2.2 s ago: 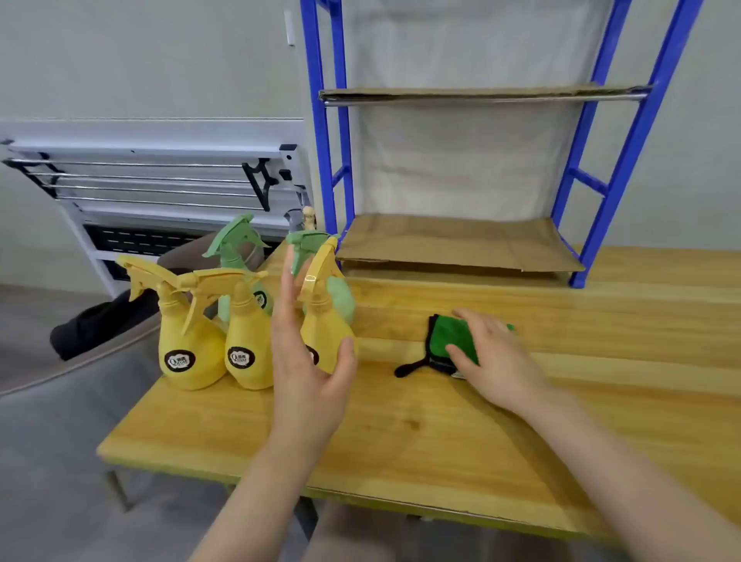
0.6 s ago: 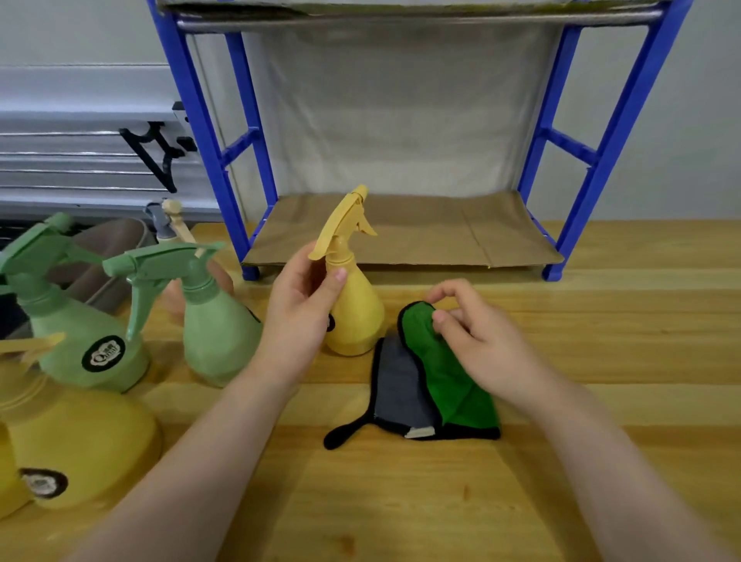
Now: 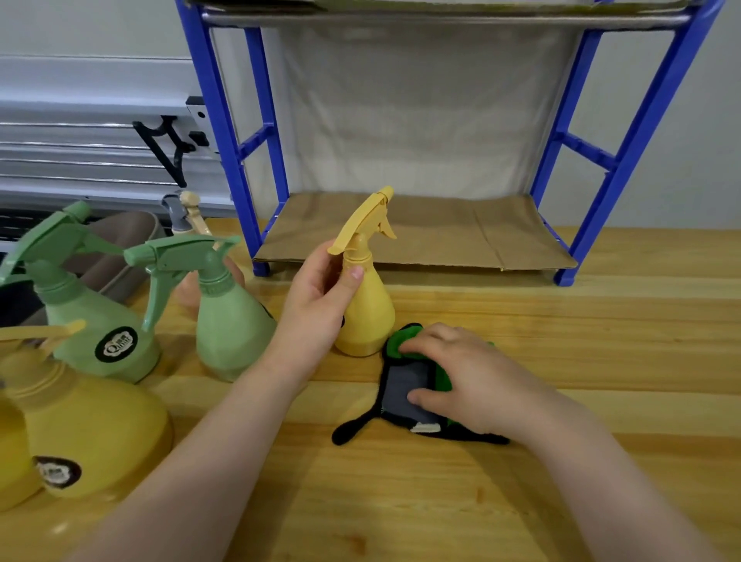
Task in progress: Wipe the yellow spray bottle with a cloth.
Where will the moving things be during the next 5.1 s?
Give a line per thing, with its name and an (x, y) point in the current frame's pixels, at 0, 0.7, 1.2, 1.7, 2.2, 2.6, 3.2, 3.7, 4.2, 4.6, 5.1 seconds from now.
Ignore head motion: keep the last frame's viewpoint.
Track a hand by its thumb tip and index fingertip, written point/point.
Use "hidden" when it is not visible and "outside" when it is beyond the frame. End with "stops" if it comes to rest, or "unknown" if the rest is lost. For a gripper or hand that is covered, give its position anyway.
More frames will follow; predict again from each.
yellow spray bottle: (365, 295) (387, 309) (400, 303) (390, 284) (387, 278) (394, 350) (388, 305) (369, 286) (371, 281) (411, 297) (411, 302)
green and grey cloth: (417, 385) (452, 312) (426, 327) (419, 321) (419, 333) (426, 369) (428, 358) (415, 366) (407, 354) (411, 369) (417, 372)
left hand: (360, 266)/(367, 240) (385, 273)/(388, 246) (410, 282)/(413, 257) (382, 259)/(380, 237) (368, 254)/(370, 238) (415, 300)/(433, 274) (376, 266)/(389, 243) (342, 234)/(365, 214) (350, 239)/(364, 237) (412, 283)/(425, 272) (405, 285)/(426, 263)
right hand: (405, 387)/(391, 333) (472, 281)/(457, 265) (402, 321)/(425, 252) (395, 337)/(425, 255) (397, 334)/(434, 260) (403, 332)/(407, 306) (414, 333)/(406, 288) (404, 340)/(391, 301) (378, 349)/(411, 285) (387, 339)/(395, 297) (390, 341)/(399, 313)

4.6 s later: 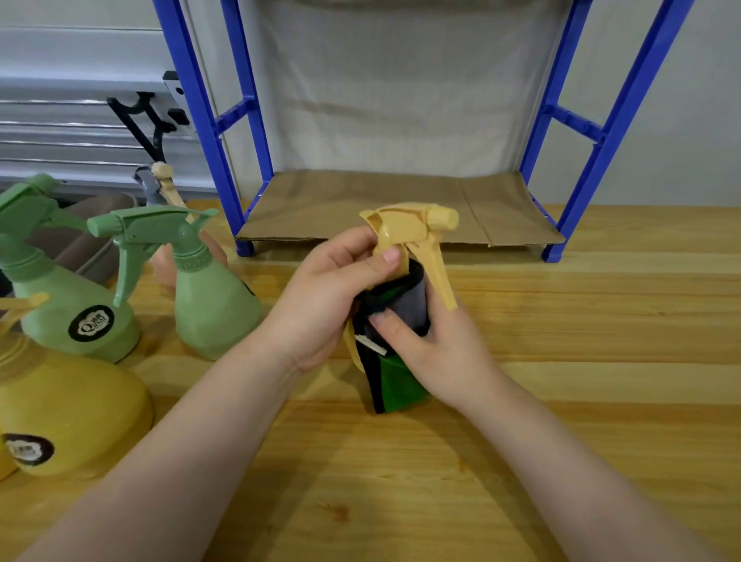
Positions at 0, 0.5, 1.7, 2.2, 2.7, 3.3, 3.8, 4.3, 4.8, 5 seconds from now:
yellow spray bottle: (394, 269) (393, 273) (355, 251) (393, 273) (405, 281) (358, 254) (353, 257) (366, 259) (407, 284) (415, 286)
green and grey cloth: (394, 342) (400, 345) (398, 324) (398, 331) (396, 351) (389, 333) (388, 338) (381, 343) (399, 369) (405, 359)
left hand: (394, 254)/(408, 244) (386, 256)/(409, 233) (323, 208)/(326, 205) (388, 247)/(399, 231) (417, 277)/(425, 254) (318, 210)/(337, 197) (297, 211)/(314, 207) (349, 219)/(356, 213) (397, 275)/(416, 262) (408, 280)/(423, 260)
right hand: (369, 312)/(378, 271) (372, 314)/(382, 286) (363, 326)/(413, 255) (375, 313)/(386, 270) (375, 314)/(386, 276) (367, 326)/(392, 268) (354, 330)/(396, 275) (353, 338)/(398, 254) (367, 321)/(385, 261) (374, 322)/(388, 269)

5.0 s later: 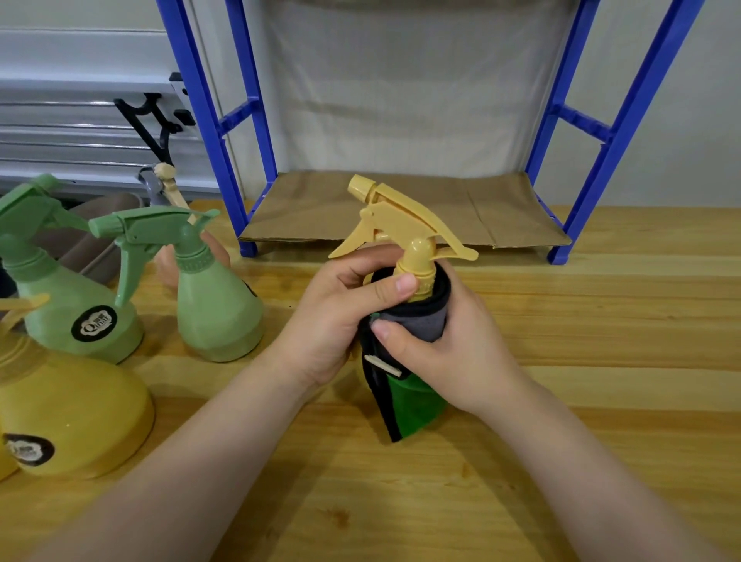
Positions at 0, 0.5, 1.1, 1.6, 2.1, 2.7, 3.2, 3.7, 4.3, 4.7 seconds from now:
yellow spray bottle: (417, 287) (360, 247) (368, 259) (372, 261) (368, 276) (390, 307) (399, 315) (391, 311) stops
green and grey cloth: (405, 362) (386, 349) (424, 338) (418, 333) (398, 327) (438, 302) (449, 304) (446, 308) (447, 312) (455, 310)
left hand: (410, 281)/(425, 261) (318, 199)/(346, 181) (344, 223)/(339, 196) (349, 230)/(348, 206) (359, 234)/(383, 223) (424, 291)/(442, 269) (439, 306)/(456, 285) (417, 281)/(433, 262) (409, 282)/(421, 258) (412, 280)/(422, 260)
right hand: (374, 324)/(389, 271) (379, 319)/(389, 281) (447, 257)/(377, 309) (445, 265)/(436, 324) (393, 294)/(390, 249) (419, 267)/(439, 223) (447, 241)/(475, 269) (429, 260)/(453, 260) (433, 257)/(438, 251) (458, 244)/(454, 240)

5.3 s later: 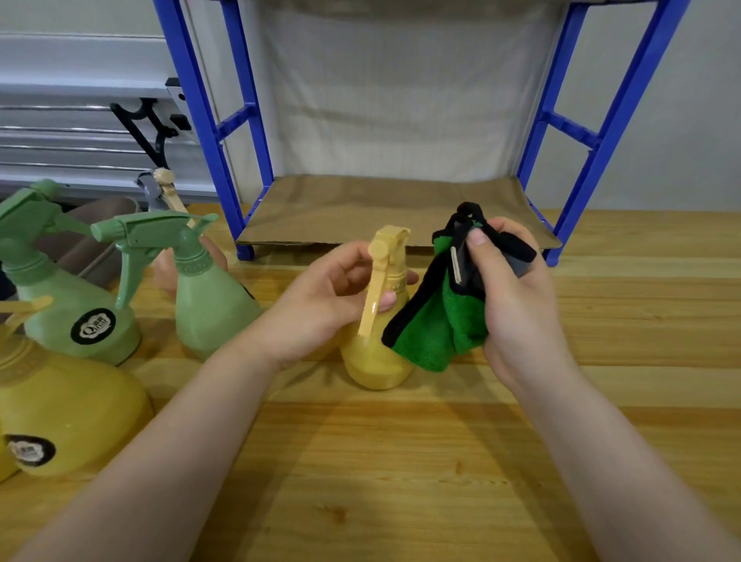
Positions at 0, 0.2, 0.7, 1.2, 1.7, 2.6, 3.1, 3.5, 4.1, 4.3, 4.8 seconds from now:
yellow spray bottle: (379, 324) (371, 309) (369, 290) (383, 291) (379, 290) (393, 317) (385, 311) (363, 295) (366, 281) (380, 287) (452, 272)
green and grey cloth: (449, 295) (453, 288) (439, 284) (449, 309) (441, 290) (435, 351) (447, 363) (458, 371) (431, 380) stops
left hand: (400, 305)/(400, 267) (393, 292)/(378, 256) (395, 280)/(368, 259) (418, 293)/(399, 263) (410, 286)/(390, 263) (408, 284)/(386, 266) (386, 278)/(379, 256) (364, 253)/(353, 233) (378, 251)/(363, 222) (392, 268)/(381, 238) (405, 283)/(404, 240)
right hand: (468, 233)/(475, 222) (473, 226)/(479, 214) (412, 270)/(442, 225) (444, 247)/(459, 292) (438, 262)/(459, 192) (428, 262)/(413, 233) (420, 279)/(394, 256) (416, 316)/(405, 266) (404, 287)/(401, 251) (428, 262)/(404, 261) (507, 226)/(479, 232)

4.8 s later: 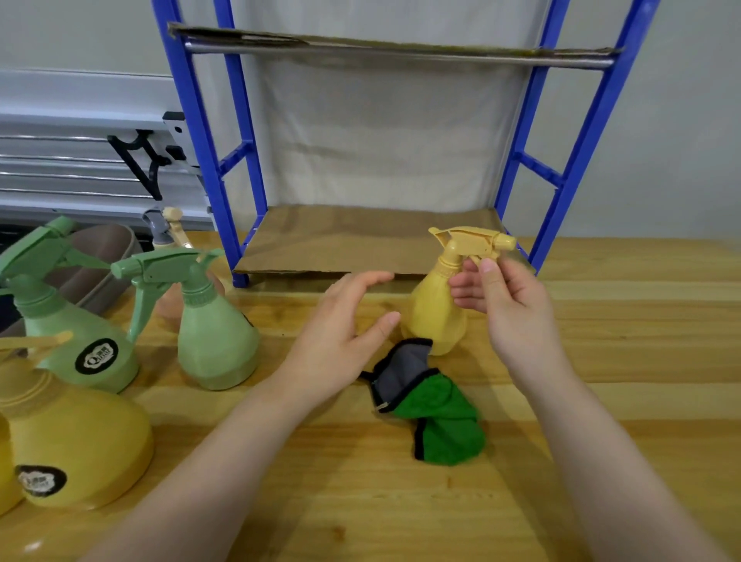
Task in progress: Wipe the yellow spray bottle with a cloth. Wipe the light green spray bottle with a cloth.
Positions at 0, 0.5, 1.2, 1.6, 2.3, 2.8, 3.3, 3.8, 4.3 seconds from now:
yellow spray bottle: (439, 299) (568, 318) (585, 321) stops
green and grey cloth: (428, 401) (443, 413) (439, 410) (431, 420) (382, 401) (399, 392) (406, 357) (406, 355) (388, 379)
light green spray bottle: (213, 324) (213, 324) (213, 324) (213, 324) (213, 324) (222, 332) (300, 317) (341, 332) (350, 347)
left hand: (397, 311)/(395, 271) (459, 383)/(438, 325) (437, 394)/(407, 321) (357, 387)/(348, 321) (248, 355)/(174, 288) (227, 288)/(212, 286) (299, 277)/(295, 269) (339, 297)/(346, 283) (360, 311)/(370, 290)
right hand: (486, 259)/(462, 264) (630, 269)/(606, 280) (706, 291)/(738, 266) (439, 408)/(439, 369) (391, 394)/(389, 377) (393, 372)/(394, 368) (414, 297)/(419, 303) (420, 301)/(409, 293) (376, 335)/(373, 295)

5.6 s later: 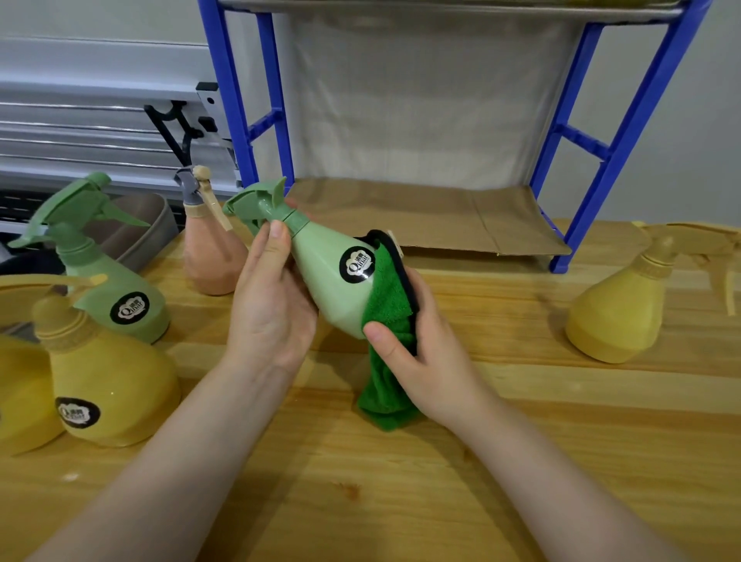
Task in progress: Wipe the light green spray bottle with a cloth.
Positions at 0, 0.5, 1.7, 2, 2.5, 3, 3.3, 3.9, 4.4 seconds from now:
green and grey cloth: (390, 330) (393, 343) (411, 355) (409, 358) (411, 367) (395, 357) (403, 368) (408, 380) (406, 369)
light green spray bottle: (330, 264) (349, 274) (360, 295) (339, 278) (362, 268) (351, 269) (391, 298) (403, 308) (355, 284)
left hand: (285, 224)/(303, 211) (311, 229)/(328, 215) (334, 247)/(356, 221) (291, 228)/(312, 207) (314, 230)/(331, 223) (316, 225)/(341, 215) (395, 281)/(407, 251) (404, 298)/(421, 260) (321, 231)/(335, 213)
right hand: (366, 323)/(391, 263) (365, 326)/(378, 269) (376, 318)/(374, 290) (382, 321)/(378, 283) (373, 318)/(399, 277) (351, 344)/(413, 243) (362, 329)/(373, 282) (367, 332)/(378, 291) (362, 341)/(386, 274)

